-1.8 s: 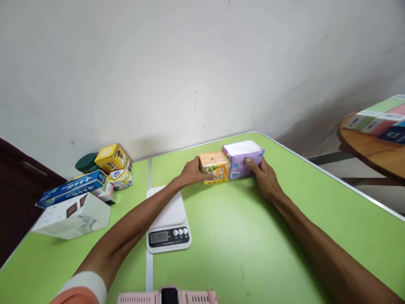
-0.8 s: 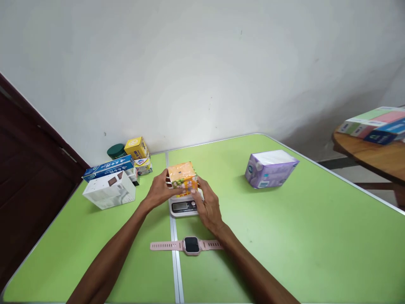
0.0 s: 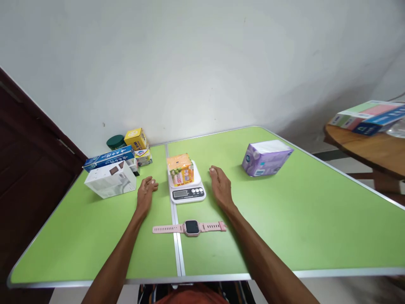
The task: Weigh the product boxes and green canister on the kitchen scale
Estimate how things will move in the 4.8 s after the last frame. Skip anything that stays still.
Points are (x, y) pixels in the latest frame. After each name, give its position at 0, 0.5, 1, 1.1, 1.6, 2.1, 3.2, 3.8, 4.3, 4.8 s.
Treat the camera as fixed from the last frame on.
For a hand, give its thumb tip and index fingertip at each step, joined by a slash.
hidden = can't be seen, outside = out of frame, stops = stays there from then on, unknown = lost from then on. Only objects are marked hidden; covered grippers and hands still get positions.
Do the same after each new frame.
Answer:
orange tissue pack: (180, 170) (180, 170) (170, 174) (154, 179) (99, 205) (100, 200) stops
purple and white tissue pack: (266, 159) (266, 159) (266, 159) (266, 159) (266, 159) (266, 159) (229, 151) (183, 166) stops
left hand: (154, 180)/(153, 179) (169, 186)/(156, 174) (174, 183)/(164, 168) (159, 189)/(150, 173) (102, 213)/(96, 199) (104, 206)/(80, 198) (236, 174)/(217, 144) (176, 186)/(166, 164) (163, 179)/(157, 172) (179, 181)/(169, 164)
right hand: (212, 168)/(207, 168) (202, 173)/(201, 165) (175, 180)/(176, 171) (159, 186)/(161, 175) (101, 213)/(105, 195) (134, 200)/(133, 184) (254, 163)/(242, 150) (207, 170)/(203, 162) (213, 167)/(205, 167) (194, 177)/(195, 162)

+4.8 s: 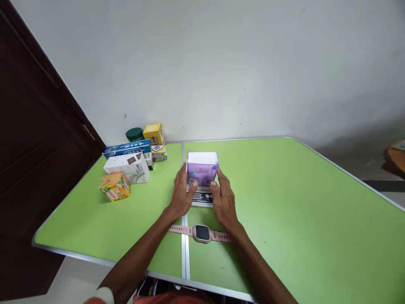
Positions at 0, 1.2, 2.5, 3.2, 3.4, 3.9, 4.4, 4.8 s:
orange tissue pack: (115, 187) (115, 187) (127, 210) (200, 170) (198, 170) (198, 171) (198, 168) (227, 162)
purple and white tissue pack: (202, 169) (136, 182) stops
left hand: (196, 183)/(186, 163) (133, 194)/(132, 195) (133, 223)/(124, 204) (201, 179)/(193, 165) (199, 182)/(192, 163) (175, 173)/(176, 175) (195, 182)/(186, 163) (220, 172)/(219, 155)
right hand: (213, 182)/(216, 166) (139, 194)/(148, 178) (135, 231)/(142, 203) (204, 179)/(206, 167) (211, 178)/(210, 165) (230, 184)/(228, 175) (204, 180)/(212, 160) (227, 170)/(234, 152)

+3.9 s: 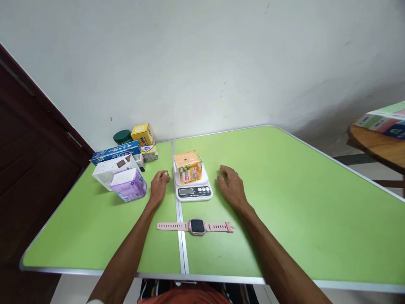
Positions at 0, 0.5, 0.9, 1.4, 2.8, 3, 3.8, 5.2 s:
orange tissue pack: (188, 167) (187, 164) (213, 155) (229, 148) (218, 134) stops
purple and white tissue pack: (129, 185) (129, 185) (129, 185) (129, 185) (129, 185) (128, 186) (184, 163) (187, 166)
left hand: (166, 171)/(167, 174) (185, 178)/(176, 161) (208, 165)/(205, 149) (228, 157)/(223, 145) (126, 193)/(106, 189) (128, 195)/(112, 188) (183, 188)/(171, 168) (179, 180)/(162, 163)
right hand: (219, 176)/(217, 168) (193, 175)/(200, 154) (214, 162)/(219, 144) (226, 156)/(236, 145) (194, 166)/(193, 164) (143, 191)/(148, 177) (188, 178)/(194, 156) (205, 175)/(209, 162)

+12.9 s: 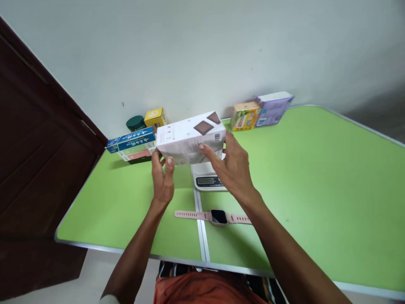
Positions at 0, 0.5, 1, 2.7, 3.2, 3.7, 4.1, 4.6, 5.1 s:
white box with brown squares: (191, 139) (222, 147) (216, 148) (280, 115) (274, 116) stops
blue toothpaste box: (131, 139) (131, 139) (131, 139) (131, 139) (131, 139) (132, 140) (136, 137) (210, 149) (213, 158)
left hand: (170, 157)/(169, 146) (191, 153)/(188, 143) (178, 158)/(178, 155) (262, 132)/(246, 120) (131, 158)/(114, 156) (114, 151)/(109, 150) (117, 151)/(114, 144) (183, 173)/(174, 157) (181, 171)/(175, 161)
right hand: (200, 143)/(207, 131) (266, 141)/(252, 141) (270, 149)/(252, 157) (278, 125)/(292, 128) (254, 134)/(261, 129) (143, 138)/(148, 132) (150, 138)/(155, 128) (230, 153)/(236, 140) unknown

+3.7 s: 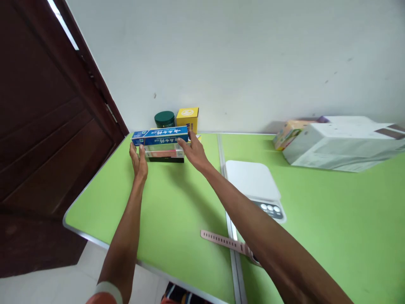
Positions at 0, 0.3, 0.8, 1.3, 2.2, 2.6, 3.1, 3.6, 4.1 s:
blue toothpaste box: (161, 136) (170, 134) (268, 169) (261, 179) (261, 176) (271, 179) (392, 191) (364, 172) (368, 177)
left hand: (140, 145)/(132, 141) (147, 146)/(141, 136) (225, 191)/(212, 167) (219, 186)/(207, 170) (256, 221)/(237, 171) (245, 178)/(215, 158) (368, 200)/(308, 162) (341, 183)/(302, 151) (246, 223)/(224, 175)
right hand: (177, 137)/(180, 130) (190, 139)/(194, 128) (304, 183)/(307, 166) unknown

